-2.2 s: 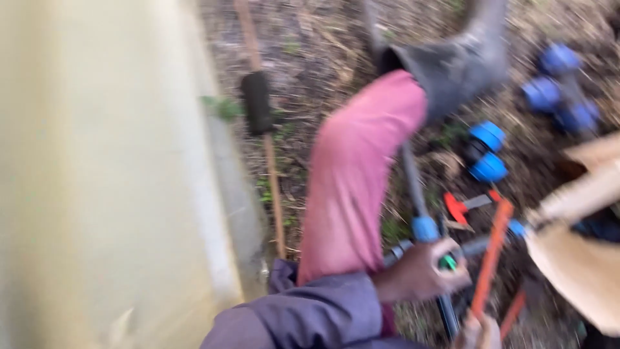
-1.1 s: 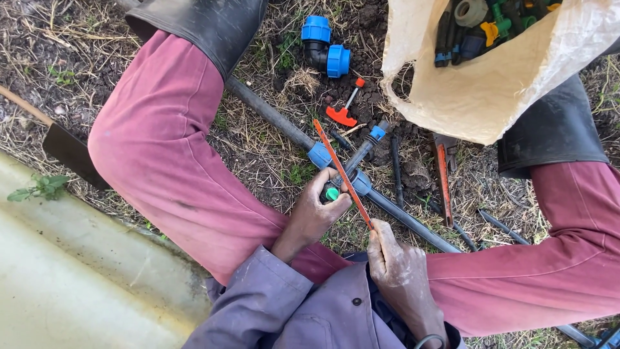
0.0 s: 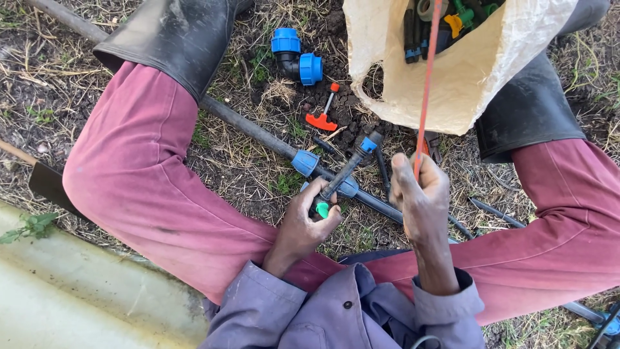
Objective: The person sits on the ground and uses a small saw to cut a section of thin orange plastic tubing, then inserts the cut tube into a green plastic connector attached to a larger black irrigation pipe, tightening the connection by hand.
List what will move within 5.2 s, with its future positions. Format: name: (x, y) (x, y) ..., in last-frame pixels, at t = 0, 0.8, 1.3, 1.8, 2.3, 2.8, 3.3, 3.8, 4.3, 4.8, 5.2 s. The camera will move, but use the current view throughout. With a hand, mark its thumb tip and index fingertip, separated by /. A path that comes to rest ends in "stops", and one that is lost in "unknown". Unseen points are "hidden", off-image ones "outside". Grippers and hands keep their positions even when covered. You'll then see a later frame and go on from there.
orange hacksaw blade: (426, 87) (391, 72) (392, 72) (393, 76) (357, 97) (350, 102) (361, 109) (329, 132) (301, 135) (304, 117) (354, 106)
short black tube with green valve and blue connector: (346, 172) (356, 185) (357, 187) (356, 184) (347, 173) (341, 175) (345, 200) (342, 214) (340, 221) (340, 213) (330, 206)
left hand: (339, 213)/(338, 205) (345, 220)/(342, 209) (354, 219)/(348, 207) (351, 211)/(346, 204) (348, 198)/(340, 170) (326, 200)/(331, 204) (355, 204)/(356, 191) (354, 213)/(347, 223) (349, 220)/(338, 229) (347, 214)/(345, 226) (332, 196)/(348, 200)
right hand: (397, 156)/(394, 174) (376, 144)/(384, 154) (377, 146)/(384, 156) (385, 140)/(383, 157) (354, 157)/(364, 167) (348, 162)/(362, 170) (362, 168)/(366, 181) (339, 171)/(351, 188) (332, 177)/(339, 202) (333, 161)/(341, 186) (376, 173)/(370, 189)

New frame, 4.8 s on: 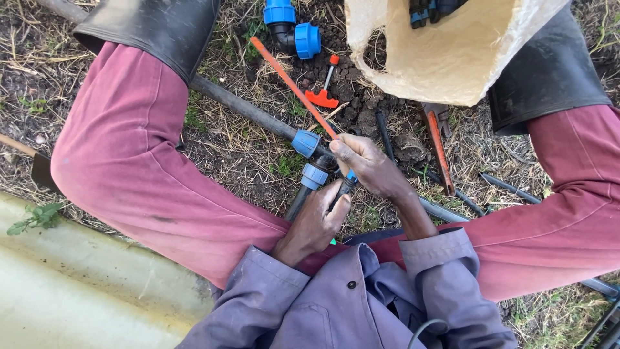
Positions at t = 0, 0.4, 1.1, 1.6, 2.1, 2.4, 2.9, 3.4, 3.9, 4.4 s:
orange hacksaw blade: (298, 94) (351, 79) (321, 157) (323, 160) (311, 151) (319, 163) (319, 162) (316, 161) (320, 153) (316, 127)
short black tube with green valve and blue connector: (340, 196) (330, 189) (324, 185) (323, 184) (323, 182) (320, 180) (323, 179) (319, 178) (333, 189) (345, 188)
left hand: (348, 197)/(346, 209) (331, 178)/(349, 181) (323, 170)/(339, 163) (321, 167)/(339, 166) (317, 169)/(333, 167) (314, 164)/(328, 160) (312, 164)/(324, 157) (313, 167)/(323, 157) (323, 173)/(328, 161) (339, 172)/(353, 162)
right hand: (332, 141)/(340, 167) (377, 152)/(372, 170) (363, 209)/(360, 195) (362, 215)/(359, 199) (349, 196)/(346, 186) (355, 211)/(354, 196) (354, 212)/(350, 197) (349, 207)/(350, 198) (349, 195)/(350, 198) (351, 188)/(352, 187)

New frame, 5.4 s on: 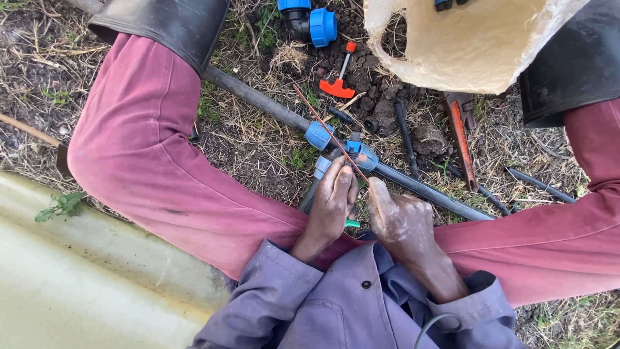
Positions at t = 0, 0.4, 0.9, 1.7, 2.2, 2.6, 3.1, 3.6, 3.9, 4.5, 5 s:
orange hacksaw blade: (333, 138) (340, 156) (333, 140) (334, 152) (334, 150) (339, 119) (364, 115) (342, 137) (342, 136) (342, 147) (356, 131)
short black tube with green valve and blue connector: (349, 181) (343, 178) (351, 183) (340, 176) (341, 176) (359, 188) (354, 186) (352, 189) (350, 189) (347, 188) (362, 175)
left hand: (345, 170)/(357, 156) (337, 168)/(354, 156) (344, 172)/(362, 167) (336, 164)/(343, 152) (333, 165)/(348, 157) (355, 175)/(370, 170) (353, 174)/(372, 168) (359, 174)/(378, 167) (356, 174)/(377, 163) (351, 173)/(355, 174) (375, 197)/(362, 154)
right hand: (370, 198)/(373, 191) (373, 211)/(373, 197) (362, 188)/(361, 177) (360, 198)/(362, 194) (361, 192)/(360, 193) (365, 180)/(363, 168) (387, 184)/(381, 189) (376, 197)/(375, 188) (377, 197)/(376, 187) (376, 204)/(373, 192) (377, 196)/(381, 180)

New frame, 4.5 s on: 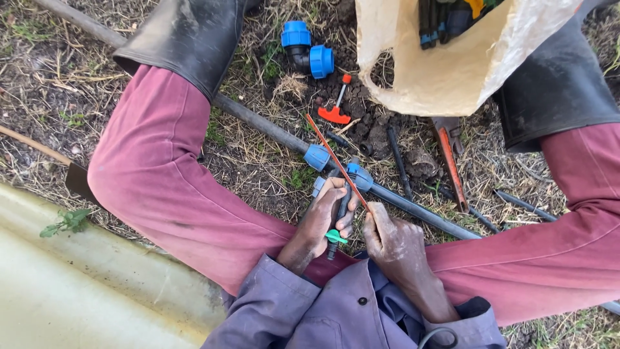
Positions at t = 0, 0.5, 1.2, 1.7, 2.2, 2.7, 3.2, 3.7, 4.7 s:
orange hacksaw blade: (339, 166) (352, 152) (358, 149) (340, 178) (343, 185) (334, 160) (346, 168) (349, 164) (354, 167)
short black tube with green valve and blue connector: (343, 204) (357, 191) (357, 187) (344, 204) (339, 198) (333, 184) (347, 189) (351, 190) (357, 189)
left hand: (347, 189)/(351, 191) (369, 210)/(357, 172) (371, 203)/(362, 165) (355, 219)/(341, 189) (352, 210)/(336, 184) (348, 203)/(331, 177) (356, 217)/(346, 176) (356, 219)/(352, 173) (361, 221)/(359, 176)
right hand: (370, 219)/(368, 208) (372, 212)/(375, 197) (353, 189)/(356, 162) (365, 218)/(364, 198) (370, 236)/(367, 219) (357, 204)/(353, 196) (367, 214)/(373, 219) (371, 225)/(372, 208) (378, 233)/(380, 222)

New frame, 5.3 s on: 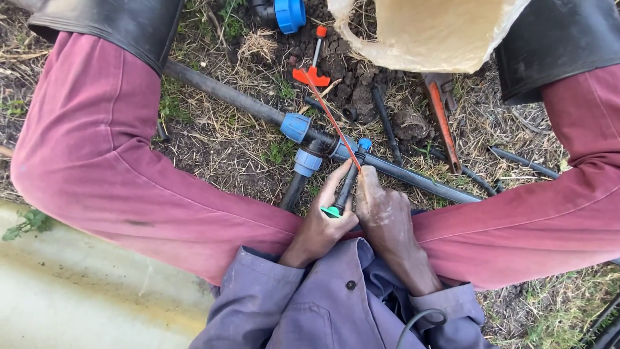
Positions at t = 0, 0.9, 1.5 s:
orange hacksaw blade: (335, 124) (350, 135) (343, 146)
left hand: (352, 209)/(353, 159) (356, 209)/(352, 154) (347, 200)/(342, 150)
right hand: (356, 190)/(358, 179) (374, 203)/(371, 199) (375, 211)/(373, 201)

